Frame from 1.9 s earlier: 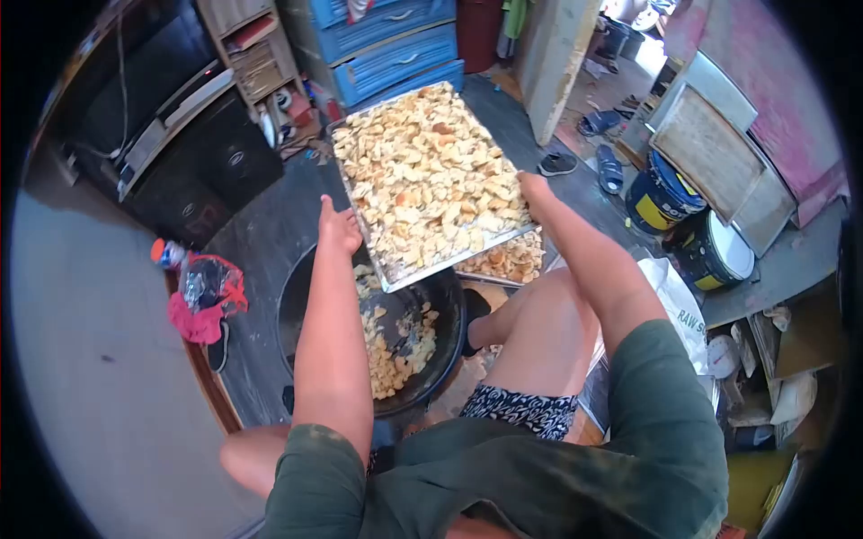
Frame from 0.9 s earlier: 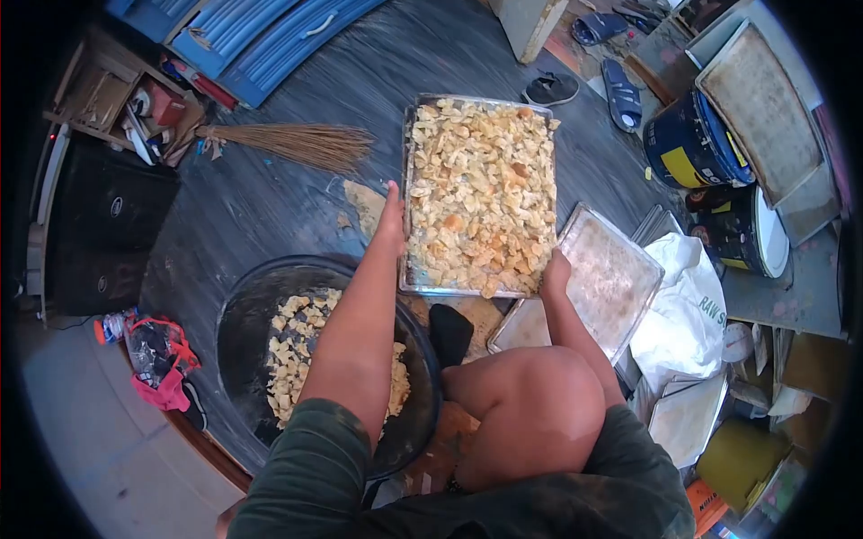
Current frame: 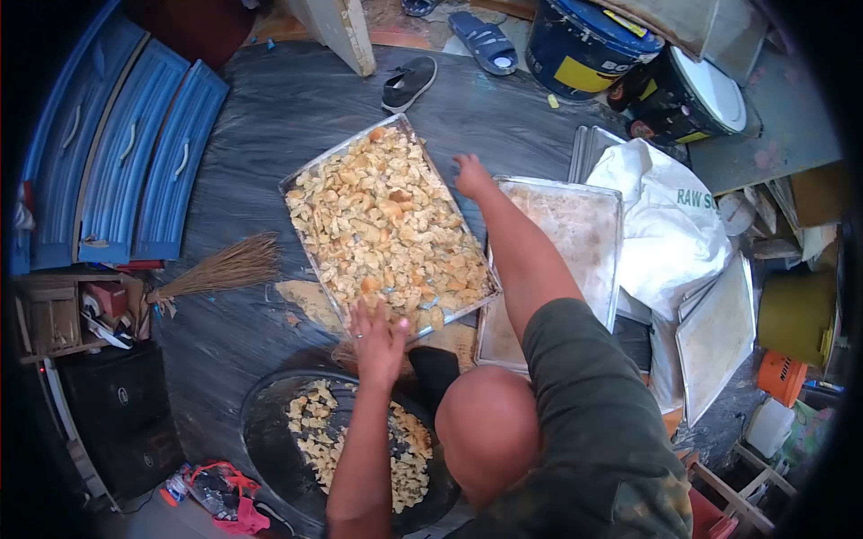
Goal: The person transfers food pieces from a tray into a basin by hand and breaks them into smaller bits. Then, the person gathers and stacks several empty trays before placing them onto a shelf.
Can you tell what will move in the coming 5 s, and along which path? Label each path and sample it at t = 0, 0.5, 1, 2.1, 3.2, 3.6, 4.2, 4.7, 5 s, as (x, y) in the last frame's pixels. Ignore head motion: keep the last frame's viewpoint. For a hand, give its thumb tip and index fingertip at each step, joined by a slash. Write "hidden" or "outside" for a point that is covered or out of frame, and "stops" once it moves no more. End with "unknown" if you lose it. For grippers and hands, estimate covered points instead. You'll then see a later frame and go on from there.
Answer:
metal baking tray of bread pieces: (388, 229) (390, 240) (376, 237) (357, 214) stops
metal baking tray: (564, 256) (564, 256) (564, 256) (547, 272) (605, 241) hidden (244, 510) (294, 513) (293, 506)
large black plastic basin: (351, 451) (351, 451) (351, 451) (354, 463) (348, 452) (335, 437) stops
right hand: (456, 177)/(454, 164) (426, 166)/(418, 155) (443, 242)/(416, 224) (621, 348)/(623, 344) (697, 346)/(685, 337) unknown

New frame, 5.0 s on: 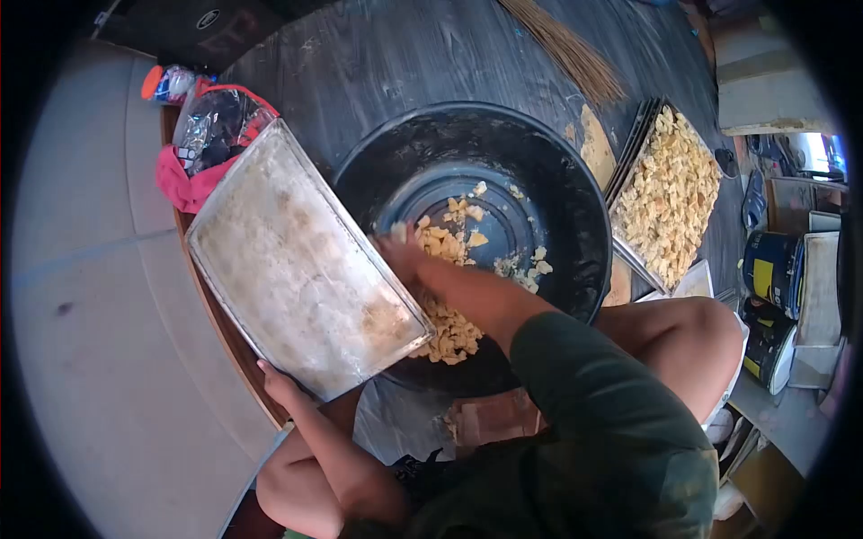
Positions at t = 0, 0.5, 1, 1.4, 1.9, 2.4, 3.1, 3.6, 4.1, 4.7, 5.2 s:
metal baking tray: (305, 263) (339, 285) (315, 307) (326, 282) (329, 271) (329, 289) (334, 339) (291, 314) (290, 305) (331, 312) (332, 303)
handful of bread pieces: hidden hidden hidden hidden (515, 287) (425, 289) (298, 373) stops
left hand: (259, 361)/(277, 361) (272, 362)/(284, 364) (223, 371)/(238, 371) (252, 351)/(267, 355) (266, 337)/(280, 342) (266, 346)/(283, 348) (283, 408)/(302, 401) (268, 398)/(286, 388) (268, 401)/(279, 386) (284, 396)/(305, 388) (294, 389)/(310, 387)
right hand: (384, 278)/(378, 239) (476, 367)/(456, 335) (493, 357)/(473, 341) (490, 369)/(489, 314) (511, 329)/(500, 304) (431, 331)/(427, 267) (387, 412)/(372, 352) (448, 253)/(471, 215) (461, 358)/(446, 349) (469, 282)/(461, 219) (500, 337)/(488, 291)

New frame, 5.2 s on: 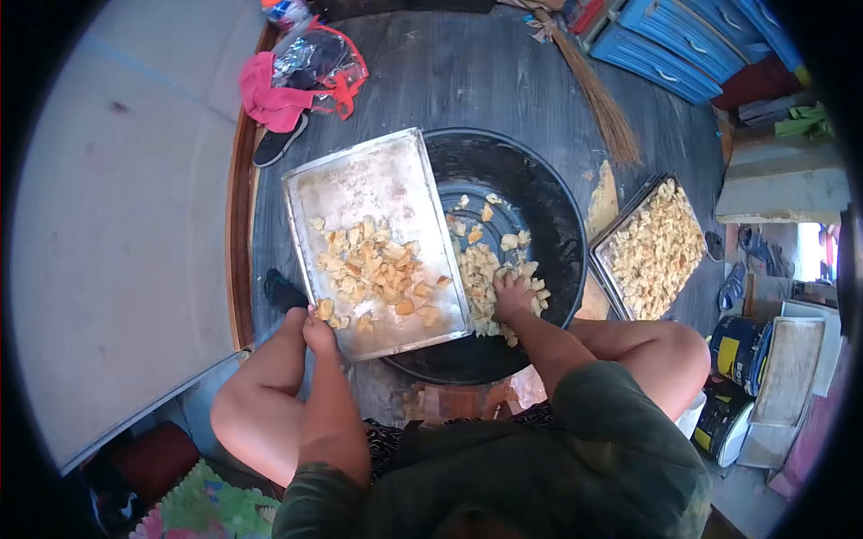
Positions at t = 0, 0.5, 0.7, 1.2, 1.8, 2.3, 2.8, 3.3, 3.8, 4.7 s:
handful of bread pieces: (510, 280) (496, 233) (425, 230) (367, 196) hidden hidden hidden hidden hidden hidden
handful of bread pieces: hidden hidden hidden hidden hidden (523, 264) (497, 286) (377, 196) (307, 187) hidden
left hand: (311, 307)/(322, 313) (306, 279)/(303, 277) (307, 274)/(302, 274) (304, 258)/(299, 260) (303, 260)/(304, 259) (306, 258)/(306, 259) (302, 257)/(303, 258) (262, 218)/(279, 214) (284, 176)/(287, 171) (319, 162)/(301, 145)
right hand: (496, 318)/(498, 279) (495, 254)/(501, 223) (428, 249)/(424, 211) (377, 202)/(379, 164) (459, 297)/(453, 269) (515, 319)/(504, 278) (511, 288)/(503, 273) (394, 211)/(387, 176) (321, 203)/(306, 170) (337, 174)/(324, 161)

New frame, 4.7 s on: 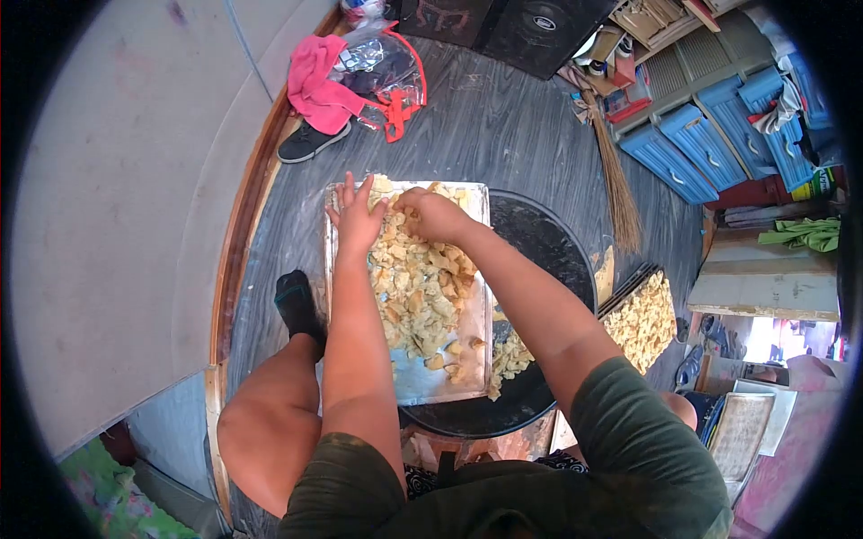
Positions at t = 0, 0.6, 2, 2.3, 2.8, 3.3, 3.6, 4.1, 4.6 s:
left hand: (389, 203)/(371, 177) (397, 228)/(390, 201) (362, 222)/(346, 199) (389, 263)/(374, 236) unknown
right hand: (415, 225)/(403, 206) (472, 239)/(467, 221) (379, 215)/(380, 186) (407, 313)/(408, 273) (435, 406)/(421, 382) (426, 365)/(434, 323) (458, 387)/(466, 347) (443, 399)/(447, 365) (423, 409)/(409, 386)

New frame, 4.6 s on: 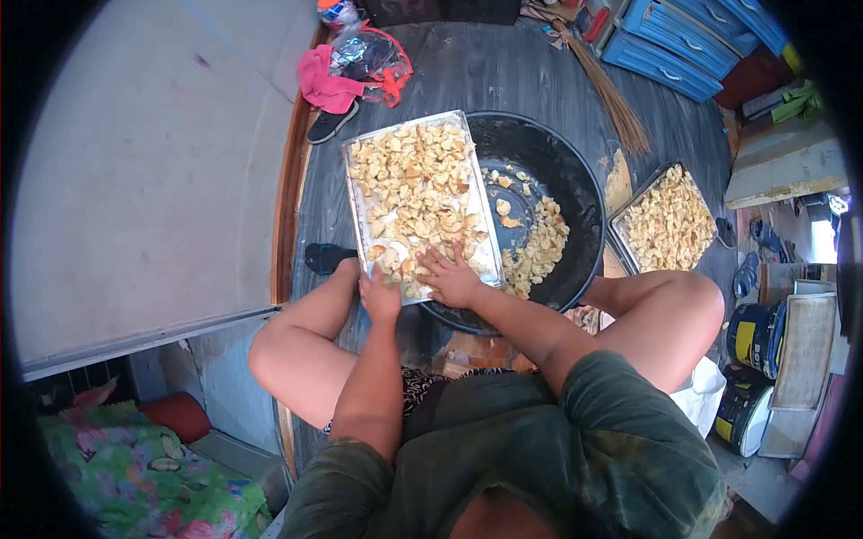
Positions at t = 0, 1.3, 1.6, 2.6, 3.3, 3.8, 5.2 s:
handful of bread pieces: hidden (523, 252) (514, 266) (372, 215) hidden hidden hidden
left hand: (400, 284)/(378, 263) (475, 245)/(465, 214) unknown
right hand: (434, 296)/(419, 275) (515, 271)/(534, 238) (514, 288)/(510, 272) (376, 227)/(377, 201) (387, 182)/(387, 171) (440, 200)/(434, 187) (461, 177)/(468, 159)

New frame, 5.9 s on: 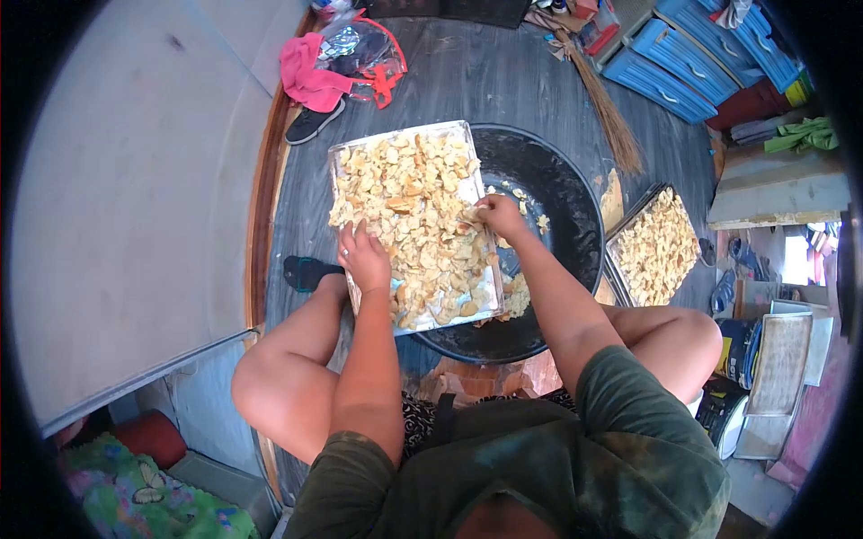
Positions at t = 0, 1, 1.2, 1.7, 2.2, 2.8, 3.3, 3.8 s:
left hand: (374, 236)/(364, 223) (448, 269)/(448, 266) (438, 252)/(439, 252) (441, 262)/(435, 265) (382, 292)/(380, 289) (360, 296)/(358, 292) (391, 263)/(386, 243) (360, 225)/(354, 219)
right hand: (478, 217)/(478, 204) (454, 256)/(451, 254) (473, 226)/(470, 224) (435, 262)/(435, 255) (457, 248)/(456, 246) (490, 289)/(493, 274) (469, 236)/(463, 219) (475, 196)/(480, 176)

